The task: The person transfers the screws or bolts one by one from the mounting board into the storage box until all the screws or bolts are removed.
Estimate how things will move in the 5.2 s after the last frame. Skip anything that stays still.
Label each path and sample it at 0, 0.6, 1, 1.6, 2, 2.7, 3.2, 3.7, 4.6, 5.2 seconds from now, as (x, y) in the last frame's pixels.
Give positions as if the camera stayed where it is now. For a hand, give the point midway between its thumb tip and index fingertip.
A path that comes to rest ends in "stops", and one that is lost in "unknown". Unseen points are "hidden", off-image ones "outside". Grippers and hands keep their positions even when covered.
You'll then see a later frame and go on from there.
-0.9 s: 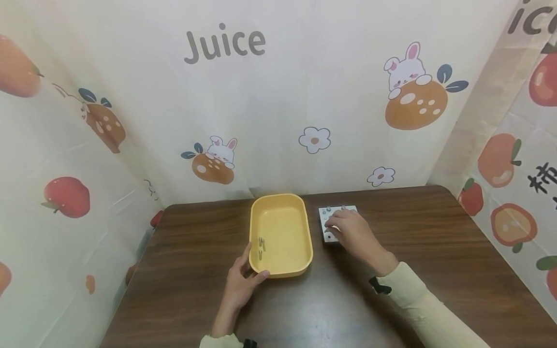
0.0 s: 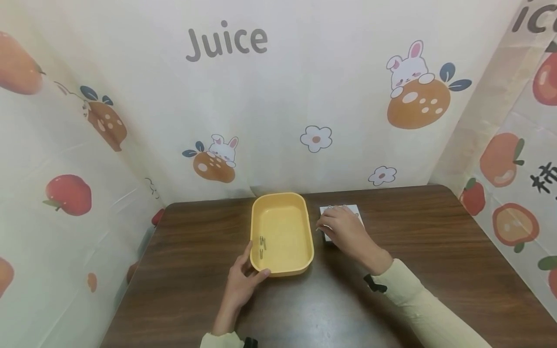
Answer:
small metal screw: (319, 229) (309, 229) (305, 230) (300, 230) (297, 233) (293, 233) (288, 235) (283, 239) (275, 245) (271, 248)
right hand: (319, 229) (310, 228) (306, 228) (301, 230) (297, 231) (294, 232) (289, 234) (282, 237) (276, 242) (275, 242)

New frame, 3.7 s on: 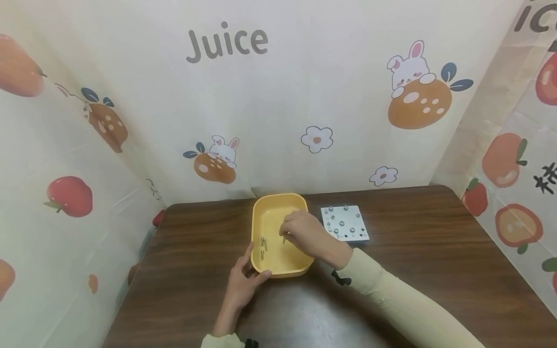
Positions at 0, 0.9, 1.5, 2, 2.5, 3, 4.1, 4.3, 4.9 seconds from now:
small metal screw: (284, 240) (276, 246) (272, 249) (270, 251) (272, 257) (275, 256) (274, 259) (273, 260) hidden
right hand: (283, 238) (277, 243) (275, 243) (272, 242) (270, 246) (268, 245) (267, 250) (266, 249) (273, 244)

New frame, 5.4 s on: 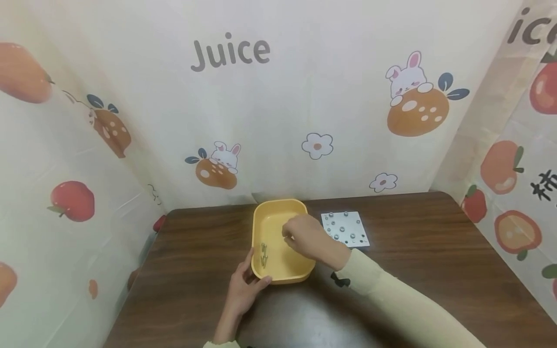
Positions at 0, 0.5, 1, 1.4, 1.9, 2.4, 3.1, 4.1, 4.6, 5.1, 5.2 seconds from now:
small metal screw: (328, 229) hidden hidden hidden (329, 229) (329, 229) (329, 228) (325, 223) (317, 226) (312, 225) (310, 226)
right hand: (287, 241) (306, 221) (327, 219) (332, 226) (330, 232) (331, 231) (333, 230) (327, 222) (320, 225) (312, 224) (311, 224)

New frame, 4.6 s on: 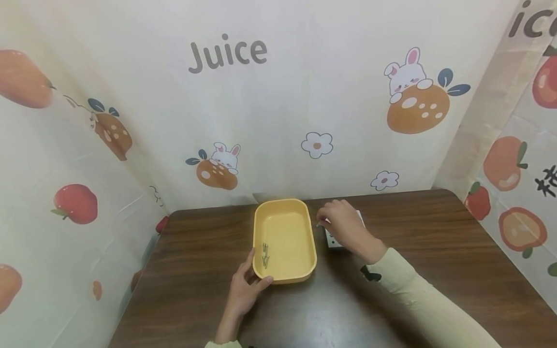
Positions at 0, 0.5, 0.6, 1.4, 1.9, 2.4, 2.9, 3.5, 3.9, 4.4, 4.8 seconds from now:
small metal screw: (318, 225) (312, 225) (310, 225) (302, 229) (296, 232) (288, 237) (285, 238) (280, 238) (278, 239) stops
right hand: (320, 224) (313, 224) (311, 224) (302, 227) (296, 230) (288, 234) (285, 235) (286, 234) (283, 234) stops

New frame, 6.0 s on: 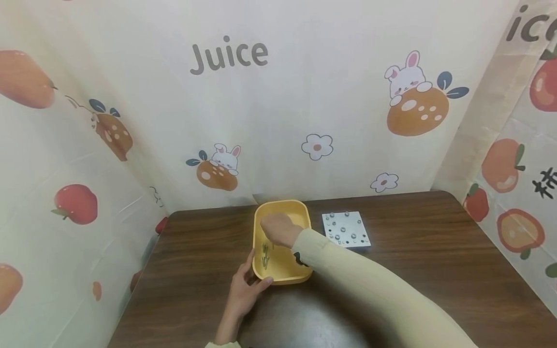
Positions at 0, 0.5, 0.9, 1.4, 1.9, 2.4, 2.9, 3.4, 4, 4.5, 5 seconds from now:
right hand: (272, 234) (270, 236) (270, 237) (273, 237) (279, 235) (285, 236) (292, 227) (305, 220) (322, 217) (331, 216) (330, 219)

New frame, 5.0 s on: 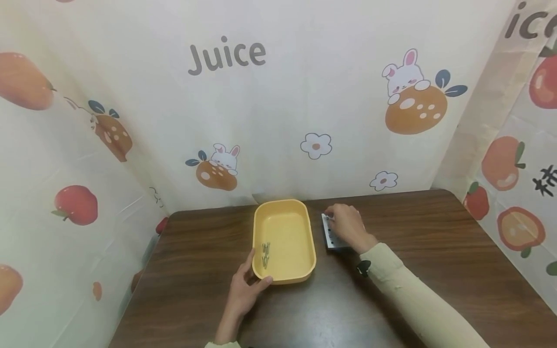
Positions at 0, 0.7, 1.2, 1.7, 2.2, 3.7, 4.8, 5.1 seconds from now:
small metal screw: hidden (328, 217) (327, 217) (327, 217) (327, 217) (331, 208) (317, 212) (312, 213)
right hand: (329, 218) (329, 220) (328, 217) (328, 218) (329, 218) (335, 206) (320, 210) (315, 211)

